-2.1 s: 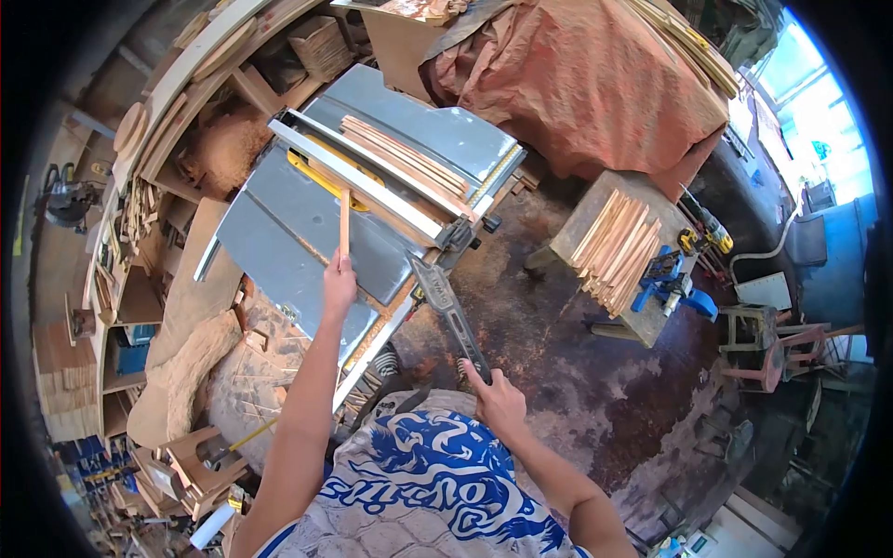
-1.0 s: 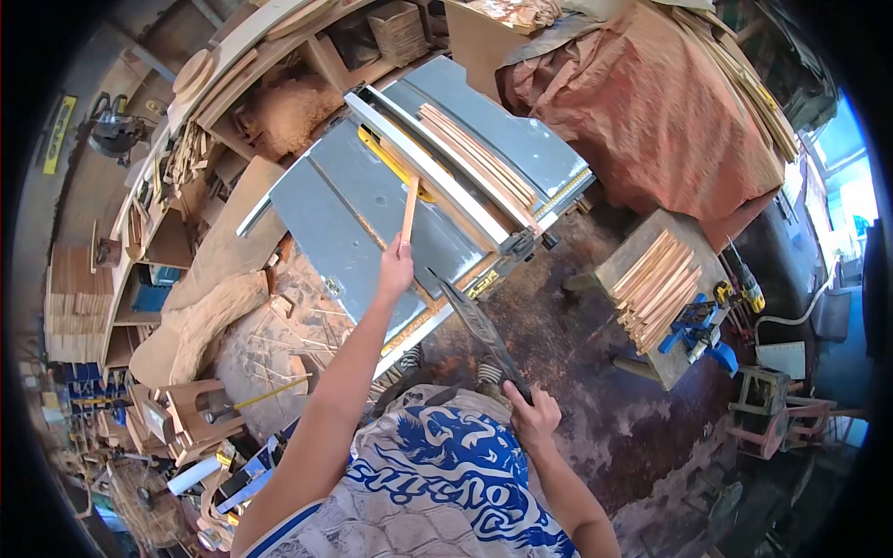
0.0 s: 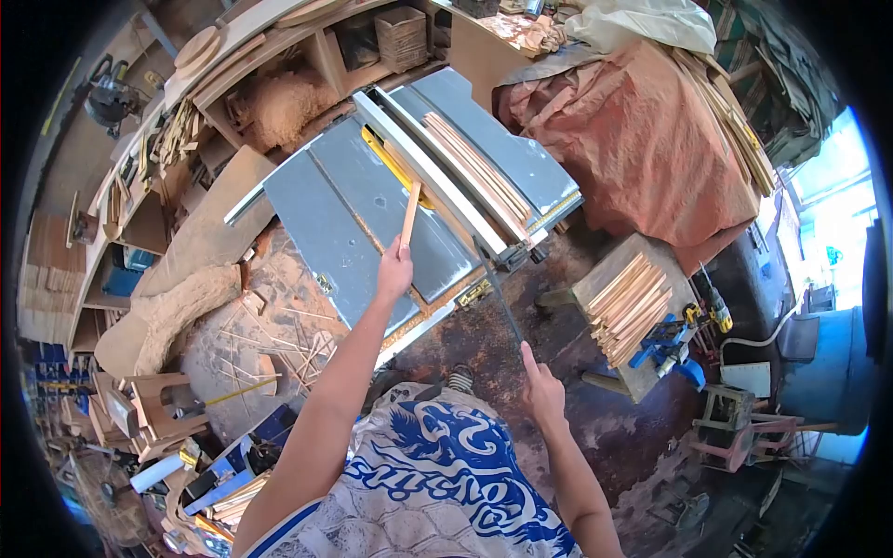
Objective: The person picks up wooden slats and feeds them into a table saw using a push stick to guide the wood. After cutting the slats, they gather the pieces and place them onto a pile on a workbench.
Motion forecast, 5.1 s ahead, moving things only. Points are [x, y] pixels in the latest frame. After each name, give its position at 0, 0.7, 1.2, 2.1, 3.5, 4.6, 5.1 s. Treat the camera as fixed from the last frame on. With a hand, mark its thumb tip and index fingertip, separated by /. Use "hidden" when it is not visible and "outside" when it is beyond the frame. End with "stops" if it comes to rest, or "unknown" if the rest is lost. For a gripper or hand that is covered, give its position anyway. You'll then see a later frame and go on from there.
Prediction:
short wooden stick: [410, 218] [405, 214] [396, 208] [376, 183] [365, 171] [247, 102] [191, 433]
black plastic push stick: [504, 307] [498, 294] [487, 284] [456, 245] [395, 184] [359, 219] [474, 258]
long wooden slat: [434, 199] [420, 196] [409, 187] [384, 159] [344, 122] [282, 120] [242, 435]
left hand: [404, 243]/[400, 233] [398, 240]/[394, 230] [390, 232]/[385, 222] [371, 206]/[365, 197] [359, 193]/[357, 186] [272, 112]/[265, 117] [218, 428]/[215, 430]
right hand: [531, 378]/[527, 342] [534, 372]/[521, 329] [524, 365]/[508, 321] [495, 334]/[478, 285] [432, 258]/[418, 211] [399, 275]/[385, 237] [516, 332]/[505, 297]

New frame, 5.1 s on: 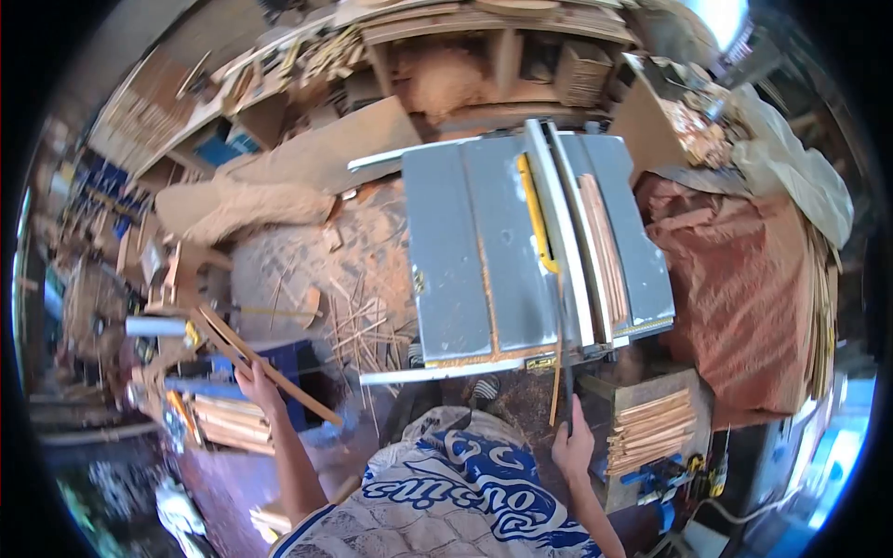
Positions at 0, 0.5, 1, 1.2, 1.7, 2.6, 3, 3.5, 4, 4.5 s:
short wooden stick: [223, 346] [233, 477] [208, 442] [198, 434] [221, 461] [378, 384] [549, 282] [593, 355] [530, 422] [503, 337]
black plastic push stick: [567, 346] [471, 368] [458, 366] [432, 365] [404, 348] [654, 254] [690, 280] [738, 391] [720, 434] [621, 462]
long wooden slat: [271, 371] [273, 470] [244, 438] [231, 435] [234, 429] hidden hidden hidden hidden hidden
long wooden slat: hidden hidden hidden hidden hidden [617, 253] [630, 266] [591, 384] [520, 444] [567, 392]
left hand: [252, 356]/[248, 355] [253, 470]/[254, 472] [221, 434]/[223, 439] [210, 431]/[212, 433] [234, 450]/[242, 449] [359, 326]/[357, 326] [566, 324]/[554, 320] [565, 401]/[563, 383] [469, 434]/[488, 419] [470, 351]/[476, 334]
right hand: [563, 425]/[573, 393] [502, 432]/[498, 402] [483, 437]/[484, 407] [455, 434]/[456, 403] [421, 407]/[425, 376] [641, 303]/[645, 306] [642, 327]/[652, 330] [649, 412]/[659, 417] [625, 475]/[655, 462] [572, 466]/[578, 472]

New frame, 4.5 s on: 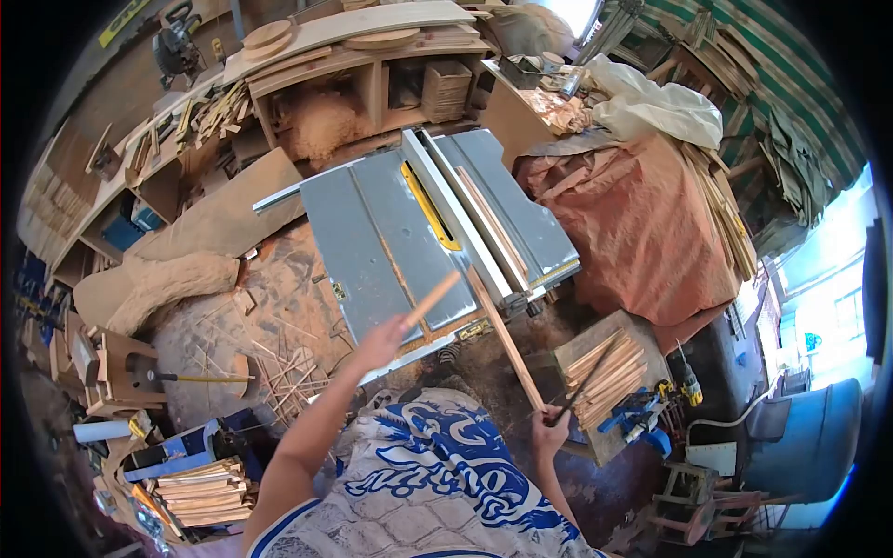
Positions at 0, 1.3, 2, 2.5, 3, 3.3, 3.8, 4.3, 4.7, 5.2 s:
short wooden stick: [428, 303] [441, 284] [433, 269] [427, 252] [424, 241] [430, 253] [430, 255] [432, 252] [432, 248] [426, 239]
black plastic push stick: [585, 379] [515, 290] [504, 276] [515, 262] [538, 250] [537, 251] [506, 344] [501, 333] [499, 327] [492, 314]
long wooden slat: [505, 339] [473, 284] [465, 268] [459, 258] [449, 241] [453, 245] [449, 242] [451, 237] [450, 233] [443, 222]
left hand: [403, 322]/[404, 311] [425, 301]/[428, 286] [416, 287]/[418, 274] [411, 271]/[412, 260] [410, 260]/[411, 247] [418, 273]/[418, 260] [418, 273]/[417, 259] [419, 271]/[418, 257] [420, 268]/[419, 254] [415, 258]/[412, 244]
right hand: [542, 404]/[549, 407] [511, 346]/[520, 343] [503, 332]/[512, 324] [492, 316]/[508, 310] [484, 297]/[518, 299] [487, 301]/[522, 303] [523, 408]/[527, 379] [525, 409]/[520, 371] [518, 406]/[514, 368] [509, 393]/[507, 353]

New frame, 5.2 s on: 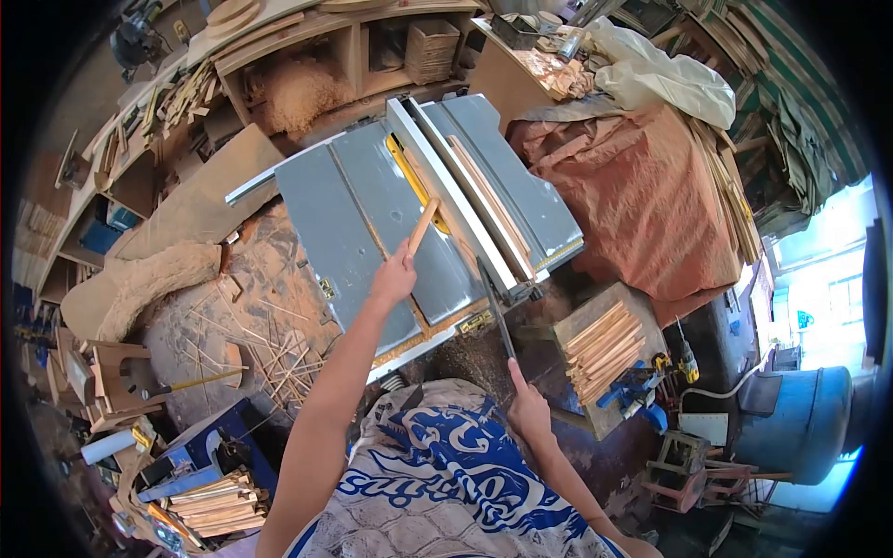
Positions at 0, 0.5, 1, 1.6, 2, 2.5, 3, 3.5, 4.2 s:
short wooden stick: [420, 229] [408, 201] [394, 171] [389, 148] [366, 104] [346, 77] [122, 286] outside [233, 556]
black plastic push stick: [497, 312] [480, 281] [460, 241] [446, 213] [429, 157] [425, 140] [391, 145] [291, 362] [308, 371]
long wooden slat: [440, 211] [424, 180] [408, 151] [402, 133] [390, 90] [354, 114] [161, 312] [244, 541] [228, 529]
left hand: [409, 253]/[405, 235] [396, 223]/[392, 208] [386, 192]/[381, 179] [386, 166]/[379, 156] [379, 118]/[362, 117] [360, 96]/[343, 88] [154, 310]/[147, 305] [231, 548]/[232, 548] [236, 542]/[243, 544]
right hand: [516, 396]/[514, 356] [506, 368]/[500, 323] [483, 327]/[478, 280] [469, 292]/[463, 245] [451, 224]/[444, 180] [457, 203]/[443, 160] [399, 198]/[397, 158] [356, 396]/[326, 374] [370, 420]/[347, 391]

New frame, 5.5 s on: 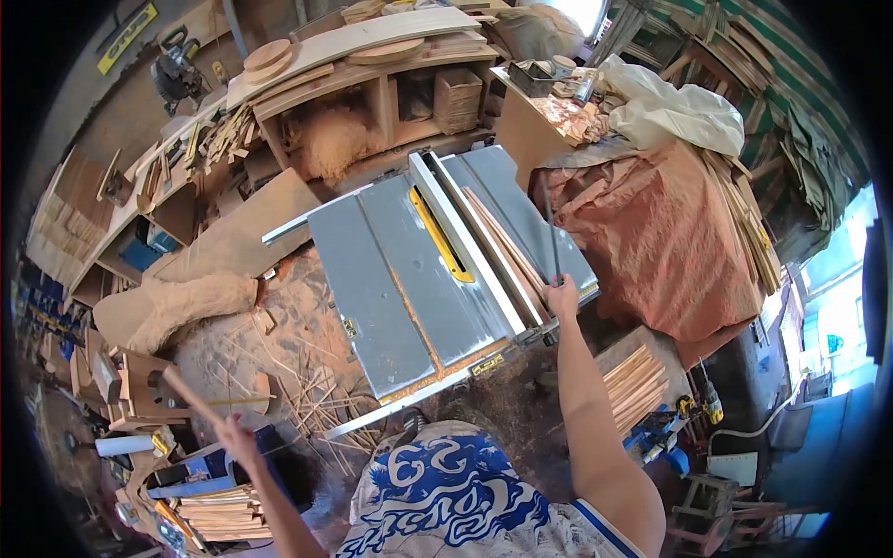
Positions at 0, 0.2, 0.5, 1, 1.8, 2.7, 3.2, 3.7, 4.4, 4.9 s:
short wooden stick: [195, 399] [269, 322] [414, 272] [500, 328] [385, 288] [459, 343] [452, 328] [444, 314] [435, 287] [441, 295]
black plastic push stick: [550, 230] [552, 231] [591, 230] [605, 333] [664, 354] [556, 341] [536, 322] [519, 306] [561, 297] [558, 300]
long wooden slat: [505, 244] [508, 242] [520, 244] [505, 364] [519, 359] [494, 343] [482, 327] [474, 312] [467, 288] [464, 284]
left hand: [228, 412]/[230, 414] [299, 351]/[303, 352] [438, 307]/[435, 304] [495, 381]/[498, 372] [371, 323]/[368, 318] [443, 362]/[446, 352] [439, 347]/[441, 344] [432, 334]/[435, 334] [424, 306]/[425, 301] [431, 319]/[429, 311]
right hand: [546, 283]/[558, 274] [553, 283]/[559, 273] [563, 288]/[574, 281] [536, 391]/[555, 381] [587, 396]/[602, 392] [529, 397]/[538, 397] [521, 385]/[530, 380] [514, 370]/[521, 365] [498, 342]/[538, 345] [504, 339]/[537, 341]

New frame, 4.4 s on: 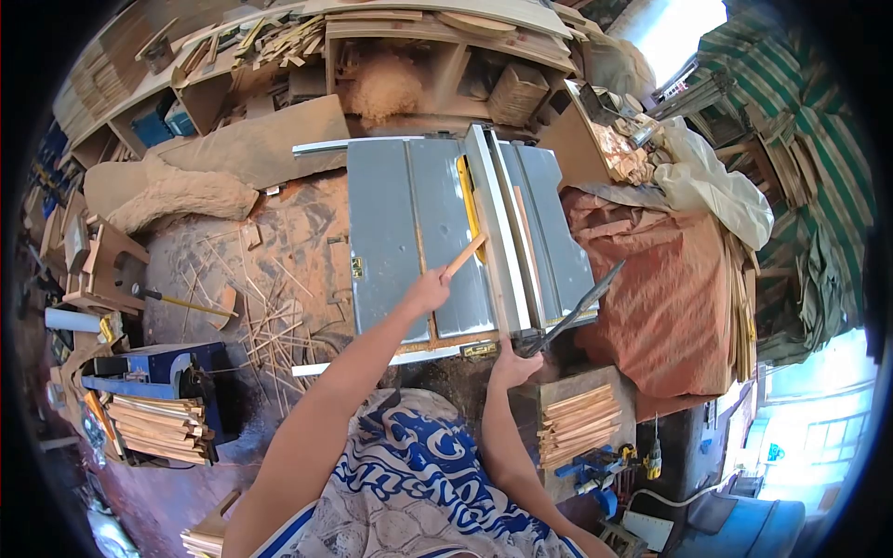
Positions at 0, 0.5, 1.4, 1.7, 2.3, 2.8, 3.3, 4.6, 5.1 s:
short wooden stick: [465, 257] [468, 267] [468, 268] [469, 266] [469, 267] [468, 262] [465, 240] [461, 179] [456, 147]
black plastic push stick: [575, 310] [572, 311] [509, 363] [508, 359] [510, 365] [509, 354] [505, 330] [494, 252] [491, 200]
long wooden slat: [494, 269] [492, 264] [497, 260] [495, 256] [493, 260] [492, 249] [487, 221] [481, 160] [478, 124]
left hand: [448, 271]/[448, 266] [451, 286]/[449, 278] [453, 283]/[450, 272] [454, 283]/[451, 274] [453, 285]/[450, 275] [453, 280]/[450, 268] [450, 258]/[446, 249] [452, 195]/[449, 188] [451, 161]/[445, 157]
right hand: [504, 331]/[538, 347] [510, 330]/[538, 343] [505, 445]/[513, 411] [503, 441]/[510, 406] [511, 447]/[518, 412] [510, 437]/[517, 399] [505, 413]/[512, 372] [490, 336]/[500, 289] [492, 268]/[500, 227]

